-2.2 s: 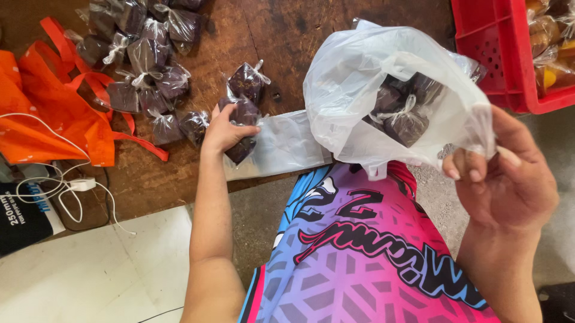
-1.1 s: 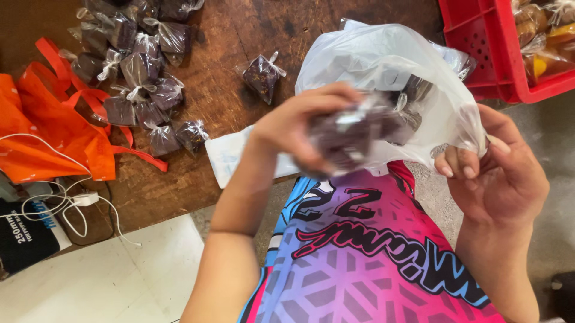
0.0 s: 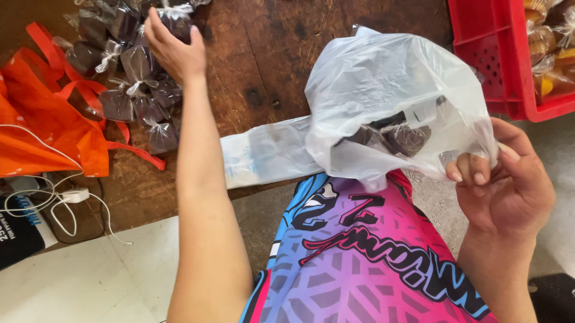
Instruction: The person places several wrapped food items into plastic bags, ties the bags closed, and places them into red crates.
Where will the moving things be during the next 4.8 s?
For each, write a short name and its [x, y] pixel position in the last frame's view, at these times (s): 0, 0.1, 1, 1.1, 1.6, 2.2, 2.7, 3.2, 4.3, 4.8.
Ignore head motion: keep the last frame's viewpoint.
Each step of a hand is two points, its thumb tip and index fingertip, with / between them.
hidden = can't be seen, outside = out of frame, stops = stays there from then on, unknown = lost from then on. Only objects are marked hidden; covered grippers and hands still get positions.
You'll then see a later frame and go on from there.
white plastic bag of purple cakes: [395, 106] [395, 105] [396, 107] [395, 107] [410, 115] [441, 148] [496, 196] [465, 186] [393, 128] [411, 141]
wrapped purple cake: hidden hidden [192, 35] [198, 34] [404, 138] hidden hidden hidden hidden hidden
left hand: [191, 24]/[144, 2] [193, 24]/outside [204, 45]/[171, 20] [211, 40]/[177, 20] [377, 168]/[409, 132] [324, 177]/[310, 156] [513, 182]/[568, 43] [533, 181]/[574, 140] [368, 107]/[351, 117] [429, 114]/[444, 61]
right hand: [516, 154]/[485, 133] [508, 155]/[481, 134] [497, 158]/[472, 139] [496, 156]/[470, 134] [494, 171]/[499, 139] outside [503, 149]/[500, 147] [438, 157]/[425, 141] [452, 125]/[464, 129] [463, 138]/[462, 137]

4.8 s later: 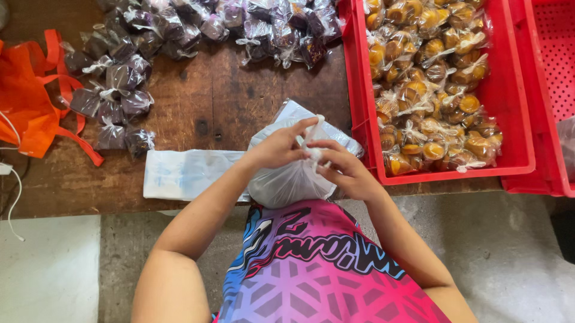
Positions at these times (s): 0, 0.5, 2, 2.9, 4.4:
white plastic bag of purple cakes: [289, 169] [288, 163] [300, 164] [293, 162] [299, 165]
pile of wrapped purple cakes: [171, 36] [171, 36] [171, 36] [171, 36] [146, 31]
left hand: [307, 155]/[318, 121] [308, 159]/[310, 141] [290, 175]/[287, 158] [185, 265]/[167, 256] [109, 98]/[90, 89]
right hand: [319, 171]/[319, 170] [319, 150]/[321, 125] [337, 194]/[342, 164] [313, 169]/[325, 153] [315, 155]/[327, 153]

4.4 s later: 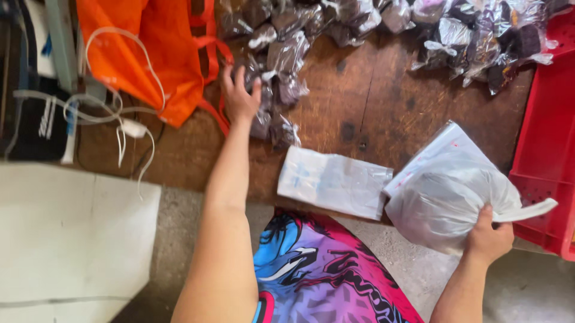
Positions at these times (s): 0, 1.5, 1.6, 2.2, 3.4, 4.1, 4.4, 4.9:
white plastic bag of purple cakes: [452, 206] [452, 207] [456, 203] [449, 207] [448, 192] [429, 83] [304, 14] outside
orange tote bag: [148, 49] [148, 49] [148, 49] [148, 49] [137, 49] [144, 87] stops
white cable with plug: [133, 128] [133, 128] [133, 128] [133, 128] [136, 135] [121, 153] [113, 146] [113, 146]
pile of wrapped purple cakes: [350, 27] [387, 17] [391, 21] [423, 78] [394, 90] stops
left hand: [258, 81]/[242, 67] outside outside [400, 11]/outside [205, 48]/[182, 27] [156, 89]/[139, 74] [157, 86]/[139, 73] [158, 81]/[137, 68]
right hand: [486, 209]/[495, 206] [484, 218]/[489, 217] [486, 213]/[491, 210] [486, 209]/[491, 211] [490, 194]/[503, 185] [438, 59]/[439, 51] outside outside

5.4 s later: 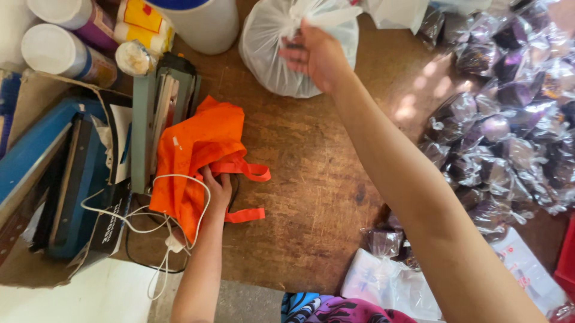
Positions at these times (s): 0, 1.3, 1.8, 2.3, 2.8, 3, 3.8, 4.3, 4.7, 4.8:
white plastic bag of purple cakes: [298, 45] [273, 14] [280, 14] [280, 14] [280, 14] [280, 14] hidden hidden hidden hidden
narrow pack of small plastic bags: [391, 287] [391, 287] [391, 287] [391, 287] [391, 287] [400, 280] [403, 306] outside outside outside
orange tote bag: [198, 160] [190, 149] [190, 149] [190, 149] [190, 149] [190, 149] [190, 149] hidden hidden hidden
left hand: [225, 169]/[204, 155] [347, 64]/[310, 27] [423, 291]/[435, 277] outside outside [403, 293]/[401, 281] outside/[385, 297] outside outside outside
right hand: [309, 17]/[295, 28] outside outside outside outside outside outside outside outside outside

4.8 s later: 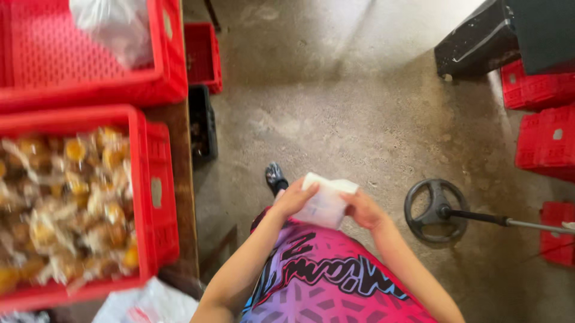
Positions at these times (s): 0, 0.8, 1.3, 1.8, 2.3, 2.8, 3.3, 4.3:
narrow pack of small plastic bags: [325, 201] [389, 37] outside hidden hidden hidden hidden hidden
pack of carrier bags with red print: [144, 307] [144, 307] [144, 307] [144, 307] [144, 307] [144, 307] outside outside
left hand: [317, 184]/[322, 184] [271, 19]/[261, 24] [281, 42]/[276, 56] [293, 87]/[289, 95] [290, 180]/[280, 188] [246, 219]/[229, 230] [178, 287]/[171, 293] [155, 313]/[162, 308]
right hand: [343, 194]/[333, 185] [393, 32]/[392, 35] outside [304, 52]/[299, 56] [261, 82]/[260, 85] [232, 205]/[226, 207] [203, 256]/[199, 260] [155, 319]/[161, 311]

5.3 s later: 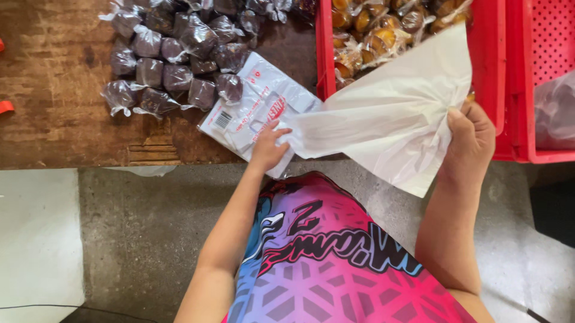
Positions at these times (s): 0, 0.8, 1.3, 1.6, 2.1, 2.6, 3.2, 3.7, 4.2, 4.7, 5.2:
white plastic carrier bag: [395, 117] [387, 138] [380, 146] [375, 146] [357, 153] [356, 160] [348, 151] [314, 133] [314, 180] [278, 160] [241, 135]
wrapped purple cake: [229, 87] [229, 87] [229, 87] [229, 87] [229, 87] [229, 87] [229, 87] [229, 87] [229, 87] [229, 87] [226, 61]
left hand: [286, 143]/[289, 128] [323, 144]/[309, 135] [311, 155]/[315, 153] [318, 165]/[314, 164] [331, 156]/[315, 157] [298, 169]/[307, 168] [299, 156]/[286, 143] [262, 145]/[262, 139] [245, 213]/[257, 199] [213, 100]/[200, 90] [236, 77]/[222, 50]
right hand: [453, 117]/[453, 132] [456, 143]/[453, 144] [460, 141]/[455, 140] [441, 142]/[447, 140] [395, 148]/[382, 150] [404, 145]/[407, 130] [426, 125]/[396, 113] [340, 175]/[338, 178] [379, 161]/[363, 158] [334, 153]/[318, 149] [285, 148]/[282, 134]

